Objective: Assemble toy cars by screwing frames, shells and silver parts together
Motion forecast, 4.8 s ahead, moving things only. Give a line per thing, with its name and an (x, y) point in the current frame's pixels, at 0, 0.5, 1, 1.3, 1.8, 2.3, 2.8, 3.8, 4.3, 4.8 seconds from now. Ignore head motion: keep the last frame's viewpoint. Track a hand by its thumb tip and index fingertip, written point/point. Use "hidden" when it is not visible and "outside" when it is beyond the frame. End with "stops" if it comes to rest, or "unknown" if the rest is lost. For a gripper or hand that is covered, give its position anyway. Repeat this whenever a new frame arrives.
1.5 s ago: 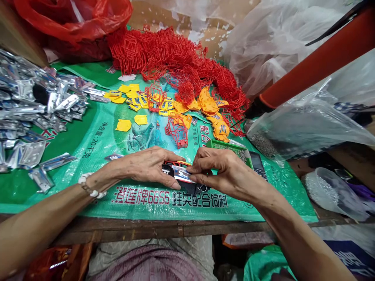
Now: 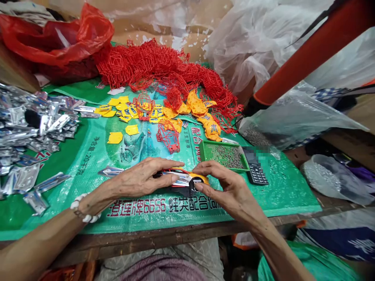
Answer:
yellow and red toy car body: (183, 175) (187, 174) (187, 172) (189, 172) stops
left hand: (178, 177)/(185, 167) (176, 178)/(186, 169) (178, 173)/(181, 174) (178, 171)/(181, 173) (181, 172)/(180, 178) (184, 173)/(182, 180) (181, 174)/(178, 178) (183, 175)/(174, 174) (183, 176)/(178, 180) (183, 176)/(175, 182)

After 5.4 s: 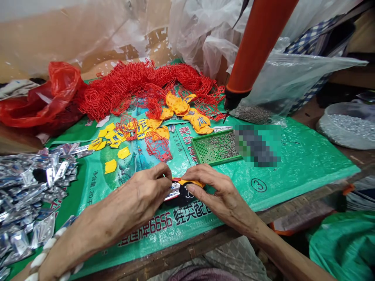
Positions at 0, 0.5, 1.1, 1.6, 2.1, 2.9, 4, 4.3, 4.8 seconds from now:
yellow and red toy car body: (182, 182) (182, 182) (182, 182) (182, 182) (182, 182) (169, 183) (180, 179) (185, 179) (185, 175)
black toy car chassis: (182, 198) (182, 197) (182, 198) (183, 198) (183, 197) (174, 202) (184, 194) (186, 196) (187, 190)
silver side panel: (173, 190) (174, 190) (175, 189) (176, 190) (176, 190) (170, 191) (177, 185) (179, 187) (181, 182)
orange electric screwdriver: (258, 41) (258, 41) (258, 41) (258, 41) (258, 41) (258, 41) (258, 41) outside (264, 12)
left hand: (169, 189)/(174, 196) (171, 188)/(172, 197) (173, 187)/(176, 196) (174, 188)/(175, 196) (172, 188)/(181, 189) (168, 188)/(175, 180) (173, 183)/(179, 173) (174, 185)/(180, 170) (176, 182)/(183, 169)
right hand: (188, 186)/(180, 182) (188, 187)/(181, 183) (188, 187)/(181, 184) (188, 187)/(180, 183) (189, 189)/(183, 183) (180, 188)/(177, 187) (260, 84)/(283, 41) (207, 24)/(220, 10) (200, 76)/(212, 67)

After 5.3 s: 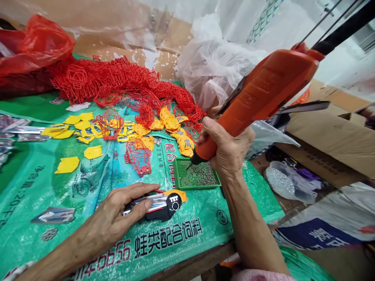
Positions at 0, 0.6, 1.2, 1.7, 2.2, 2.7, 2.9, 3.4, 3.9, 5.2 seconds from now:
orange electric screwdriver: (255, 98) (251, 99) (249, 99) (273, 106) (260, 119) (254, 121) (253, 120) (248, 135) (258, 141) (257, 154)
right hand: (204, 118)/(212, 115) (200, 121)/(209, 118) (198, 123)/(209, 119) (234, 95)/(240, 90) unknown

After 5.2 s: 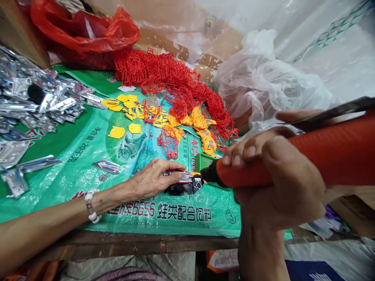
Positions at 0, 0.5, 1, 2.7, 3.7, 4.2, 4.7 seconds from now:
orange electric screwdriver: (302, 158) (311, 140) (303, 139) (281, 152) (267, 156) (263, 165) (262, 157)
left hand: (185, 174)/(188, 172) (183, 177)/(185, 172) (177, 180)/(183, 174) (183, 190)/(187, 179) stops
right hand: (263, 135)/(271, 137) (259, 132)/(271, 128) (254, 132)/(264, 128) (352, 108)/(284, 137) (282, 120)/(258, 148) unknown

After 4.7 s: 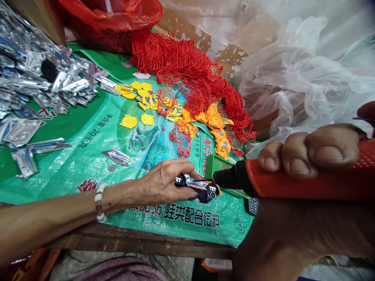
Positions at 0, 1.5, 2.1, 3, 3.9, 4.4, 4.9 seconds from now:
yellow and red toy car body: (197, 180) (198, 179) (197, 154) (190, 154) (187, 146) (188, 145) (193, 154)
black toy car chassis: (200, 194) (199, 192) (197, 170) (186, 167) (172, 169) (175, 168) (187, 172)
silver side panel: (196, 183) (195, 181) (191, 160) (180, 163) (171, 159) (177, 157) (188, 167)
orange electric screwdriver: (313, 173) (335, 151) (345, 137) stops
left hand: (195, 192)/(198, 184) (193, 195)/(197, 178) (192, 170)/(192, 157) (183, 167)/(185, 138) (176, 150)/(184, 142) (179, 150)/(184, 144) (171, 162)/(182, 125)

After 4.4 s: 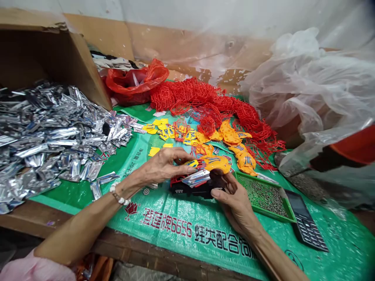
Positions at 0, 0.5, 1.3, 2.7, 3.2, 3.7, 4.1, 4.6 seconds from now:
yellow and red toy car body: (204, 167) (210, 175) (203, 168) hidden hidden hidden hidden hidden
black toy car chassis: (197, 189) (209, 192) (203, 190) hidden (192, 186) (187, 185) stops
silver side panel: (196, 179) (207, 187) (201, 182) hidden hidden hidden hidden hidden
left hand: (196, 173)/(201, 166) (192, 184)/(196, 151) (183, 174)/(187, 148) unknown
right hand: (211, 189)/(211, 166) (220, 191)/(223, 165) (208, 195)/(212, 171) unknown

